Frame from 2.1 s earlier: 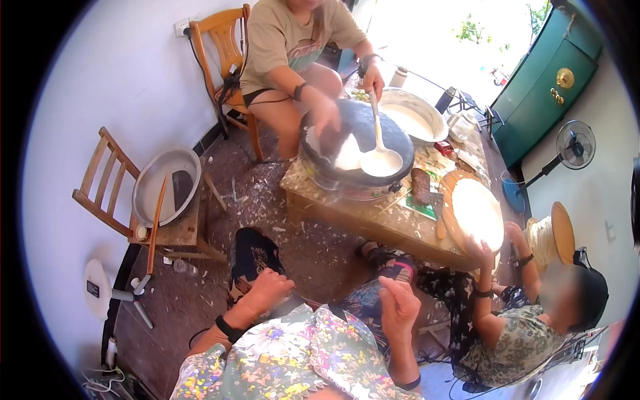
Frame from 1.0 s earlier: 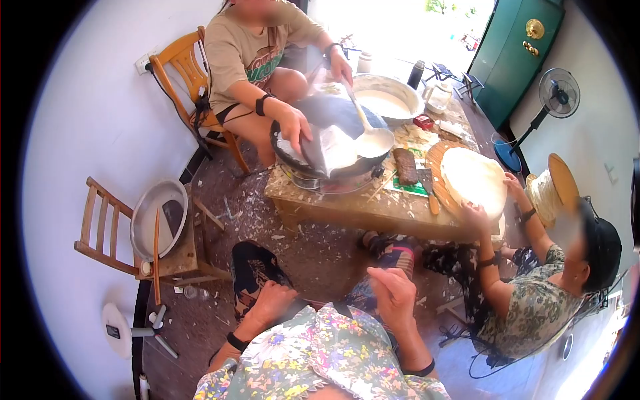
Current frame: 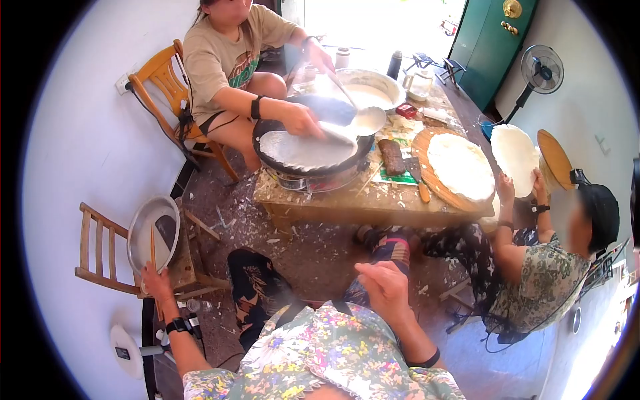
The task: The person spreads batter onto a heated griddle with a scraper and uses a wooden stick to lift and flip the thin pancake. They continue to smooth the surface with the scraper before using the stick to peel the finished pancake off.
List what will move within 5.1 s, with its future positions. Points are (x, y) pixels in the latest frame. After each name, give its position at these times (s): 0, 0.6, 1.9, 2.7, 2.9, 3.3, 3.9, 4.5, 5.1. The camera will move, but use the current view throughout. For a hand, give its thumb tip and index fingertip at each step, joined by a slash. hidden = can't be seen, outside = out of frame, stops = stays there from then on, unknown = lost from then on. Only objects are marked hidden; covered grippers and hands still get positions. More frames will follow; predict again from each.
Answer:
long wooden stick: (154, 268) (155, 272) (304, 294) (185, 252) (163, 258) (146, 269) (153, 274) (153, 272) (147, 275)
left hand: (161, 269)/(147, 261) (154, 268)/(150, 264) (271, 307)/(271, 292) (180, 291)/(175, 281) (165, 284)/(163, 277) (154, 275)/(152, 270) (160, 282)/(154, 275) (169, 288)/(167, 285) (166, 287)/(166, 283)
right hand: (359, 277)/(360, 266) (351, 281)/(350, 270) (352, 292)/(353, 284) (347, 294)/(347, 286) (344, 296)/(344, 288) (339, 296)/(339, 287) (338, 296)/(337, 286) (346, 288)/(343, 278) (337, 293)/(334, 285)

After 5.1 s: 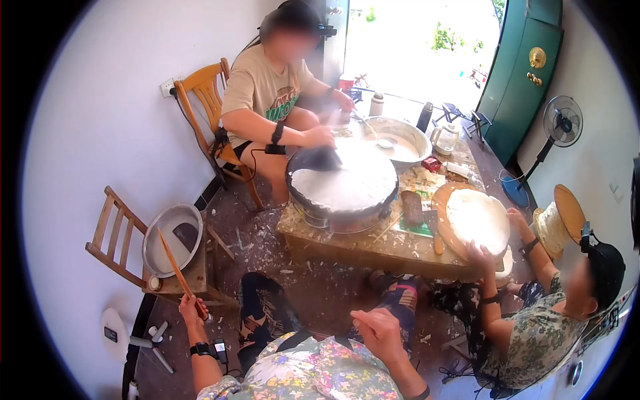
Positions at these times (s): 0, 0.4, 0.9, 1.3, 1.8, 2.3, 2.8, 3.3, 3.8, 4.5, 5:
long wooden stick: (179, 276) (178, 274) (178, 274) (177, 272) (182, 276) (185, 282) (188, 284) (189, 281) (190, 282) stops
left hand: (191, 292)/(192, 289) (189, 296)/(190, 291) (188, 297)/(189, 291) (189, 297)/(189, 293) (191, 298)/(192, 294) (194, 301)/(195, 297) (193, 305)/(196, 300) stops
right hand: (356, 321)/(355, 314) (355, 323)/(352, 313) (352, 323)/(350, 315) (348, 323)/(346, 315) (352, 326)/(350, 319) (352, 333)/(349, 326) (352, 336)/(350, 330) (347, 332)/(345, 325) (348, 330)/(344, 323) (352, 330)/(346, 324) (354, 330)/(350, 322)

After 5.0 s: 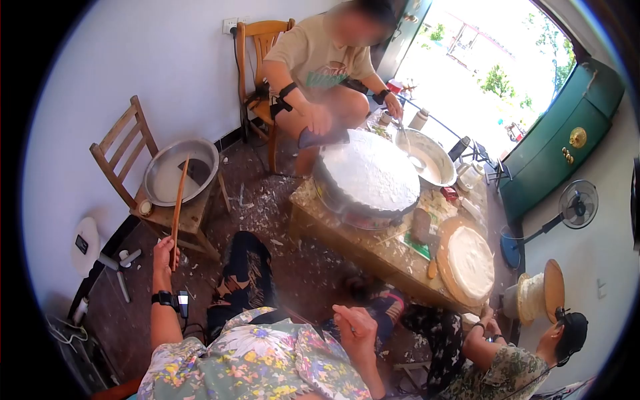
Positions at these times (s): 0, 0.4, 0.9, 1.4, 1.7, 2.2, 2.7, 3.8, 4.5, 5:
long wooden stick: (177, 212) (179, 212) (176, 211) (178, 208) (180, 205) (179, 206) (181, 210) (180, 216) (166, 213) (163, 213)
left hand: (170, 238)/(173, 234) (173, 241)/(176, 237) (170, 244)/(170, 237) (177, 244)/(171, 234) (177, 242)/(172, 233) (175, 244)/(171, 232) (176, 241)/(172, 229) (172, 253)/(168, 243) (163, 236)/(159, 228) (158, 229)/(156, 222)
right hand: (336, 314)/(337, 306) (338, 318)/(337, 310) (334, 320)/(331, 311) (325, 312)/(324, 303) (327, 309)/(326, 299) (337, 312)/(338, 303) (343, 314)/(344, 306) (343, 312)/(344, 303) (341, 315)/(339, 308) (339, 313)/(337, 305)

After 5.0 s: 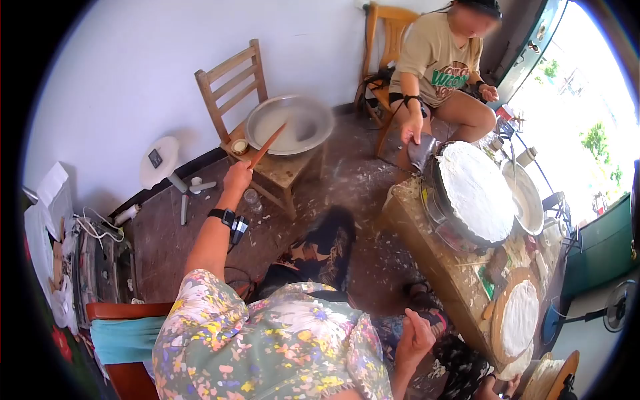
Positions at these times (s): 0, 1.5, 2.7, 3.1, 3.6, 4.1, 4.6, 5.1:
long wooden stick: (259, 155) (264, 155) (406, 203) (411, 204) (410, 208) (412, 215) (420, 226) (423, 252)
dark flat scraper: (306, 128) (309, 144) stops
left hand: (249, 168)/(248, 161) (247, 194)/(248, 195) (343, 198)/(360, 188) (352, 192)/(369, 184) (352, 193)/(369, 187) (353, 200)/(369, 191) (364, 210)/(377, 203) (371, 253)/(376, 255)
right hand: (405, 319)/(408, 310) (402, 320)/(413, 309) (407, 230)/(432, 207) (412, 225)/(436, 206) (409, 230)/(437, 212) (413, 233)/(441, 218) (420, 240)/(445, 231) (462, 259)/(478, 251)

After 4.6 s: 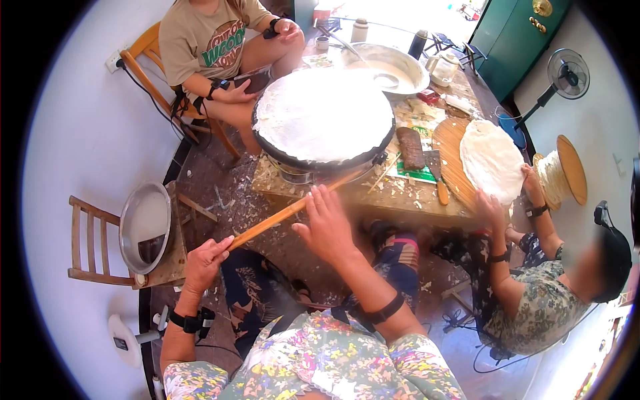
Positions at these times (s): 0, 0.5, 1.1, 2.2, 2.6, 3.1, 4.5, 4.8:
long wooden stick: (287, 211) (311, 232) (325, 236) (338, 159) (351, 138) (357, 133) (356, 173) (351, 153)
left hand: (226, 255)/(230, 237) (264, 287)/(274, 277) (272, 305)/(282, 292) (298, 225)/(299, 199) (311, 184)/(315, 162) (313, 172)/(321, 153) (302, 224)/(311, 199) (293, 199)/(304, 180)
right hand: (295, 227)/(311, 194) (344, 214)/(352, 193) (367, 191)/(371, 188) (410, 121)/(413, 112) (411, 123)/(413, 112) (399, 134)/(398, 112) (382, 178)/(378, 155) (370, 161)/(367, 137)

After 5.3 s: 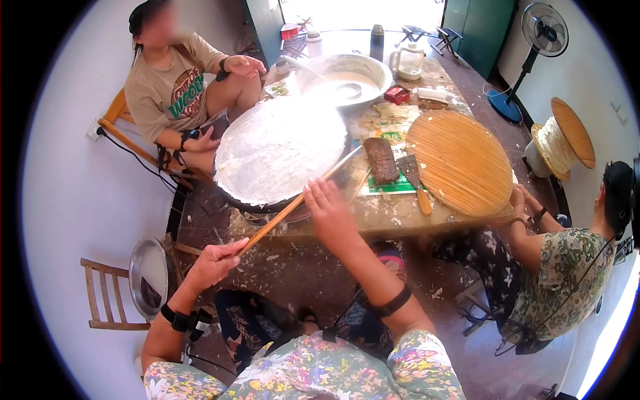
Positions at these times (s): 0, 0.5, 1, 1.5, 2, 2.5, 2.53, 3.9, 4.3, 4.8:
long wooden stick: (294, 204) (278, 210) (282, 245) (291, 272) (294, 274) (241, 240) (240, 238) (296, 229) (289, 221) (280, 212)
left hand: (238, 261)/(247, 239) (223, 267)/(231, 247) (226, 287)/(237, 269) (240, 334)/(260, 321) (249, 342)/(265, 326) (248, 316)/(243, 302) (249, 313)/(244, 299) (286, 263)/(285, 241) (282, 249)/(282, 229) (277, 230)/(276, 211)
right hand: (314, 208)/(308, 185) (296, 216)/(289, 192) (297, 241)/(291, 221) (350, 214)/(354, 200) (319, 234)/(318, 232) (353, 164)/(350, 155) (354, 165)/(353, 155) (323, 254)/(310, 233) (327, 251)/(309, 228) (328, 223)/(301, 209)

